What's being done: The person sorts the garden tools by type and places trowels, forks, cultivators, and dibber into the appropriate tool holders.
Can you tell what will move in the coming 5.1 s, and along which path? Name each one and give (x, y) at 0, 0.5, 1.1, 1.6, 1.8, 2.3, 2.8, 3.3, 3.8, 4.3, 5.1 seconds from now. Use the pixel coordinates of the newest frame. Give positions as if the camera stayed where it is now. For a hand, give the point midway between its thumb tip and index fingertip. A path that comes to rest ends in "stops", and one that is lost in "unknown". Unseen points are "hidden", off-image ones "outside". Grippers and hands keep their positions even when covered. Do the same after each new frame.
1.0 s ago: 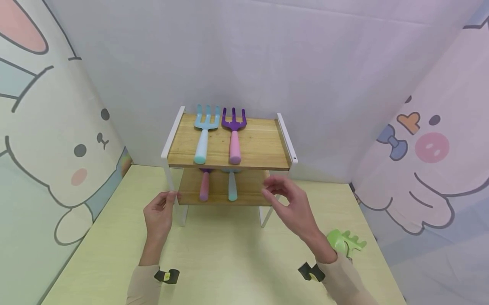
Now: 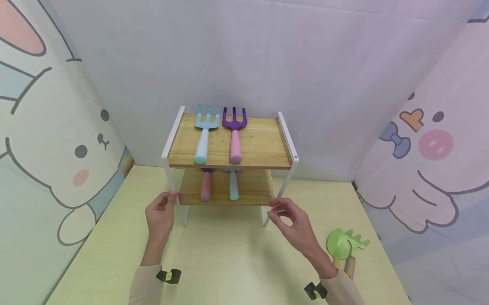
green trowel with yellow handle: (338, 254) (338, 254) (338, 254) (338, 254) (338, 254) (338, 254) (338, 254) (338, 254) (331, 258) stops
right hand: (271, 211) (276, 220) (288, 233) (301, 239) (306, 243) (323, 252) (336, 262) (340, 273) (337, 274) (338, 274) (336, 271)

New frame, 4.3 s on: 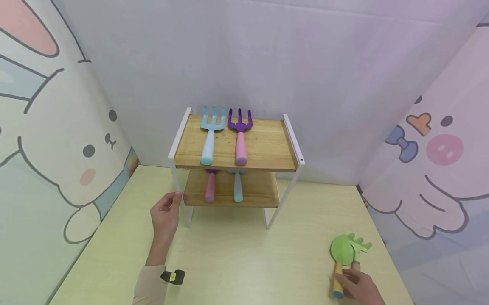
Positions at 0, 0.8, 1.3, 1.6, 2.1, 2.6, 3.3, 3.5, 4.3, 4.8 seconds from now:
green trowel with yellow handle: (340, 263) (337, 261) (339, 255) (335, 251) (331, 250) (327, 249) (315, 247) (312, 246) (297, 241) (287, 238)
right hand: (342, 278) (340, 275) (339, 271) (338, 269) (334, 268) (329, 267) (316, 265) (313, 265) (296, 262) (288, 259)

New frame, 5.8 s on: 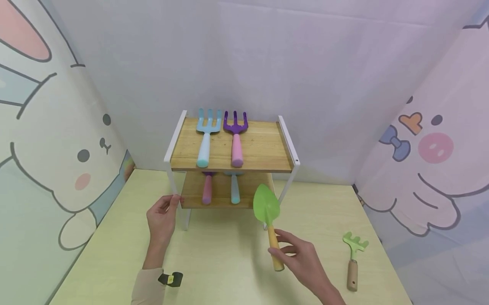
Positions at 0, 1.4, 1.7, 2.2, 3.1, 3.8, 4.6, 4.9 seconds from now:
green trowel with yellow handle: (270, 225) (263, 206) (261, 203) (258, 195) (256, 190) (255, 185) stops
right hand: (271, 245) (262, 221) (259, 216) (254, 206) (251, 200) (256, 195) (256, 189) (256, 190)

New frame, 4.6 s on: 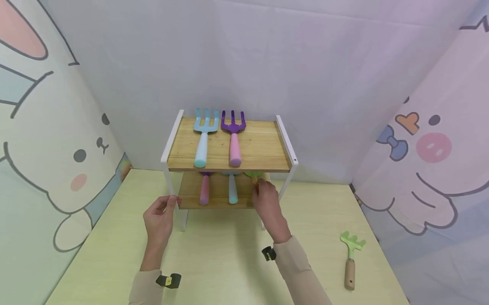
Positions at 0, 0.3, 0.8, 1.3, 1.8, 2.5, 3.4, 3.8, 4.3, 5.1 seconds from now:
right hand: (254, 189) (254, 190) (256, 194) (261, 203) (270, 211) (284, 220) (307, 230) (315, 236) (329, 247) (348, 261)

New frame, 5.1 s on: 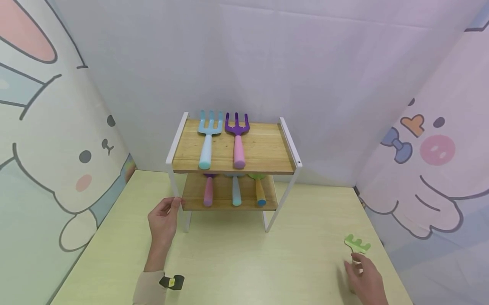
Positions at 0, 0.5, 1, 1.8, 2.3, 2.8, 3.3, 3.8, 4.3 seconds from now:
green hand rake with wooden handle: (355, 257) (355, 262) (356, 262) (357, 262) (355, 260) (352, 253) (347, 247) (342, 242) (338, 237)
right hand: (353, 264) (361, 269) (361, 274) (359, 275) (355, 273) (351, 266) (347, 259) (342, 254) (339, 248)

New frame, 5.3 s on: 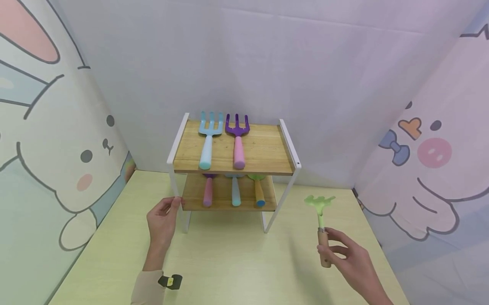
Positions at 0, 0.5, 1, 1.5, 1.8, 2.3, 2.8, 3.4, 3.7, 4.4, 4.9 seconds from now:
green hand rake with wooden handle: (322, 227) (314, 227) (302, 228) (292, 222) (286, 215) (281, 195) (279, 179) (274, 170) (273, 168) (269, 156) (266, 146)
right hand: (323, 242) (318, 243) (307, 247) (297, 240) (292, 233) (286, 212) (283, 193) (279, 183) (279, 178) (271, 163) (267, 152)

